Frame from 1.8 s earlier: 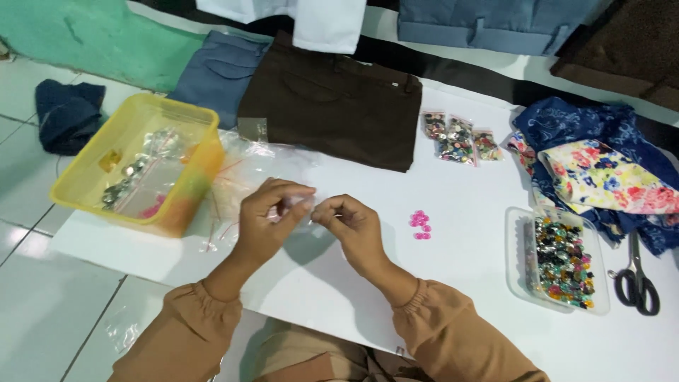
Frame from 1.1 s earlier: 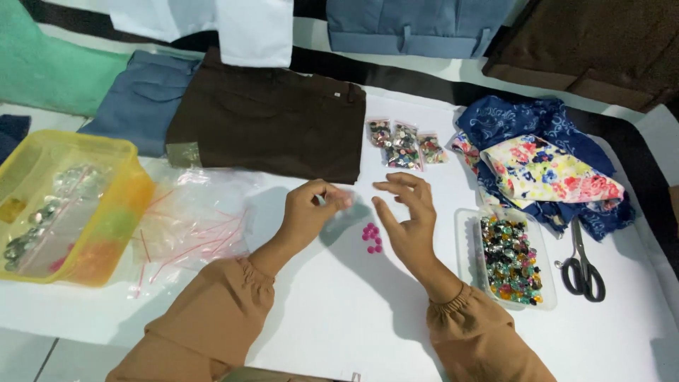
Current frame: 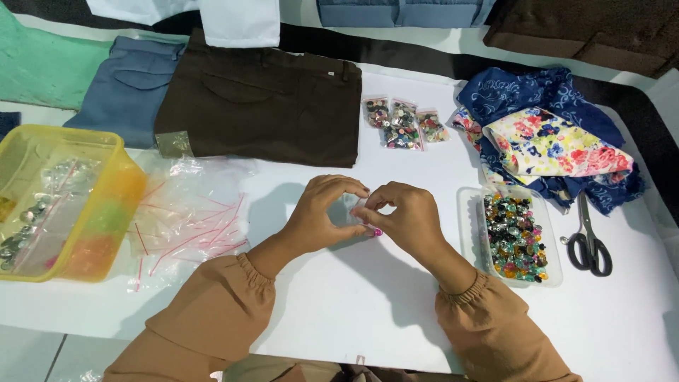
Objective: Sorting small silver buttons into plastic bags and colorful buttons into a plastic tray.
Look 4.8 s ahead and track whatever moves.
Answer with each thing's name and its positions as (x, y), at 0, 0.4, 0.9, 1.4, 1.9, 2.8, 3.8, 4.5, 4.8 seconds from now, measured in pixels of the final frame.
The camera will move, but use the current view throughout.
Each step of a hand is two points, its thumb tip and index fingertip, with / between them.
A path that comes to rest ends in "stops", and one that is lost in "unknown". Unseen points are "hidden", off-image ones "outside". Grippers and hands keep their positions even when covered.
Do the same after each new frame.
small clear zip bag: (358, 211) (355, 208) (349, 197) (348, 197) (348, 193) (348, 198) (344, 192) (352, 199) (342, 192)
left hand: (365, 229)/(366, 198) (366, 224)/(355, 199) (359, 203)/(342, 180) (359, 204)/(341, 183) (360, 207)/(344, 174) (366, 214)/(351, 176) (359, 207)/(343, 172) (368, 215)/(353, 176) (359, 205)/(340, 170)
right hand: (359, 210)/(369, 207) (363, 211)/(366, 196) (381, 214)/(371, 202) (378, 217)/(369, 203) (376, 217)/(369, 206) (367, 192)/(365, 176) (374, 223)/(362, 206) (358, 198)/(357, 175) (366, 211)/(359, 199)

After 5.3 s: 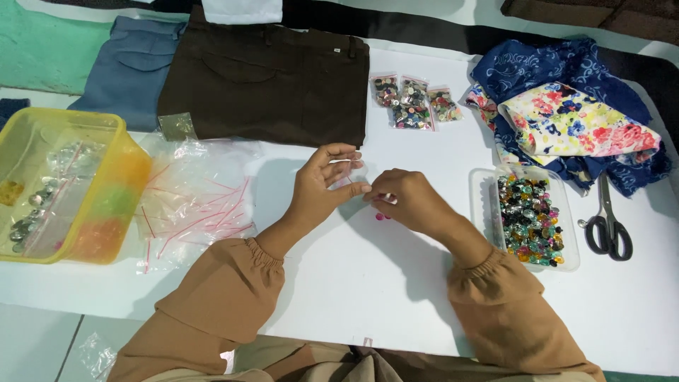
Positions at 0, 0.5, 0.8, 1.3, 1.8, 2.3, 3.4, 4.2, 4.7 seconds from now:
small clear zip bag: (349, 175) (351, 178) (349, 179) (356, 185) (350, 188) (350, 187) (368, 189) (370, 186) (219, 256)
pink buttons: (382, 213) (377, 215) (391, 184) (388, 210) (387, 212) (389, 212) (385, 185) (371, 208) (229, 280)
left hand: (371, 189)/(352, 151) (372, 193)/(355, 155) (371, 189)/(354, 154) (374, 196)/(362, 160) (370, 183)/(355, 156) (367, 173)/(355, 154) (382, 202)/(371, 167) (377, 197)/(368, 162) (244, 249)/(239, 241)
right hand: (375, 205)/(369, 200) (379, 217)/(373, 216) (385, 189)/(377, 180) (375, 182)/(367, 168) (391, 210)/(381, 206) (392, 211)/(384, 206) (381, 193)/(374, 178) (374, 169)/(376, 167) (232, 229)/(224, 209)

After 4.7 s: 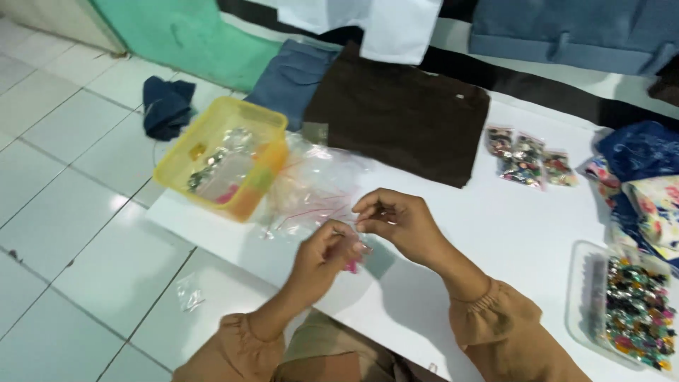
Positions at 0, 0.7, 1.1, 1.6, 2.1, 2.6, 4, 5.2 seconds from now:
small clear zip bag: (352, 244) (182, 157) (210, 177) (214, 189) (218, 196) hidden hidden hidden
pink buttons: (351, 265) (201, 170) (220, 197) (219, 199) (220, 203) hidden hidden hidden
left hand: (362, 246)/(357, 238) (162, 155)/(141, 141) (200, 187)/(207, 189) (204, 194)/(210, 195) (386, 204)/(395, 200) (589, 280)/(604, 277) (631, 284)/(642, 285) (623, 299)/(618, 303)
right hand: (357, 227)/(356, 209) (215, 156)/(213, 156) (238, 173)/(239, 179) (233, 187)/(233, 191) (392, 214)/(393, 207) (650, 292)/(651, 277) outside (647, 329)/(648, 308)

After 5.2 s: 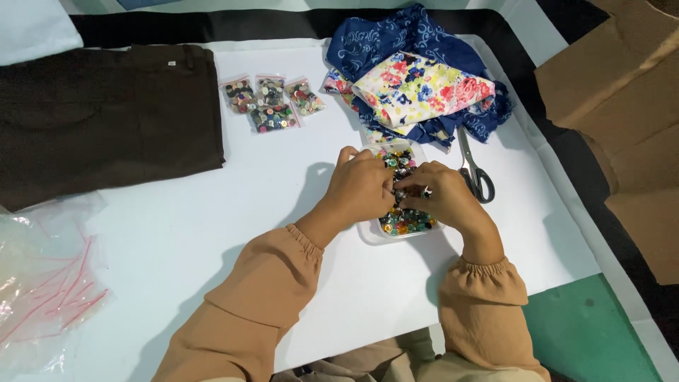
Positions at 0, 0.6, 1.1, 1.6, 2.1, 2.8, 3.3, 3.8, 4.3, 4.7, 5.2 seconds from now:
left hand: (384, 188)/(384, 193) (387, 189)/(388, 188) (393, 188)/(394, 181) (393, 188)/(393, 185) (401, 189)/(403, 186) (252, 181)/(257, 178) (253, 188)/(261, 185) (360, 213)/(366, 207) (384, 175)/(384, 175) (388, 177)/(393, 174) (387, 192)/(389, 189)
right hand: (404, 204)/(397, 187) (402, 179)/(401, 177) (406, 178)/(406, 172) (416, 211)/(412, 197) (408, 204)/(407, 190) (280, 190)/(276, 186) (276, 189)/(273, 182) (420, 160)/(407, 156) (408, 182)/(395, 174) (416, 182)/(403, 172) (407, 199)/(398, 184)

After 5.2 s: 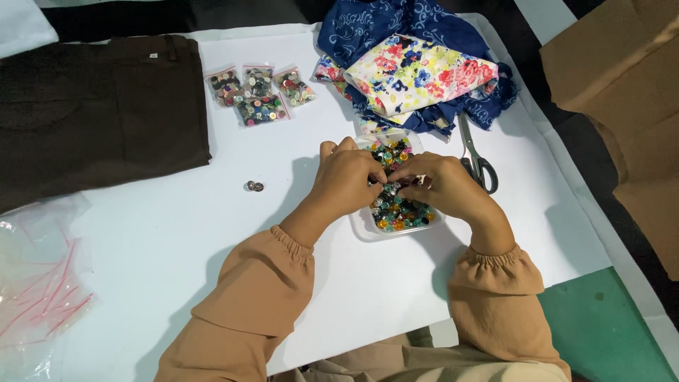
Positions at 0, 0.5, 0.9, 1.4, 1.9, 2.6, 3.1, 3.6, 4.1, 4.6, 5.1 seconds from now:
small silver button: hidden hidden (379, 161) (351, 142) (231, 197) (246, 197) stops
small silver button: hidden hidden hidden (373, 176) (262, 204) (256, 197) stops
left hand: (378, 187)/(380, 184) (376, 173)/(381, 170) (371, 163)/(380, 159) (344, 151)/(354, 141) (220, 200)/(221, 183) (231, 192)/(236, 179) (373, 168)/(379, 160) (388, 160)/(393, 158) (392, 160)/(393, 149) (367, 159)/(368, 157) (370, 154)/(366, 156)
right hand: (399, 195)/(389, 179) (396, 181)/(387, 171) (391, 182)/(384, 175) (377, 174)/(374, 168) (266, 203)/(263, 201) (268, 201)/(267, 192) (418, 157)/(414, 153) (418, 161)/(414, 155) (398, 155)/(397, 149) (373, 191)/(371, 177) (376, 168)/(372, 161)

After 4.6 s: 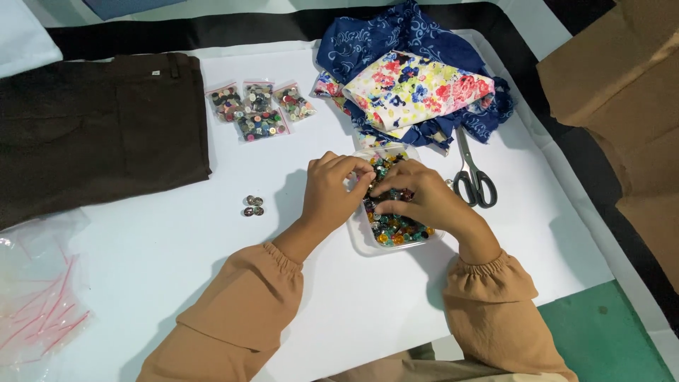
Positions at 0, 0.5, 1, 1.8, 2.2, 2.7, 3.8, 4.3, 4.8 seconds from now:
small silver button: (373, 174) (373, 170) (375, 172) (376, 174) (375, 177) (376, 178) (297, 209) (242, 230) (243, 231)
small silver button: hidden hidden hidden hidden hidden hidden (326, 202) (253, 231) (259, 229)
left hand: (369, 174)/(370, 172) (372, 170)/(369, 172) (375, 172)/(371, 173) (375, 174)/(372, 174) (374, 176)/(371, 175) (375, 177)/(372, 178) (294, 206)/(296, 206) (239, 231)/(236, 224) (344, 232)/(346, 219)
right hand: (375, 207)/(373, 192) (378, 183)/(374, 176) (392, 167)/(386, 164) (378, 190)/(379, 185) (390, 177)/(385, 172) (382, 192)/(377, 185) (336, 196)/(332, 194) (270, 223)/(267, 220) (387, 169)/(383, 160)

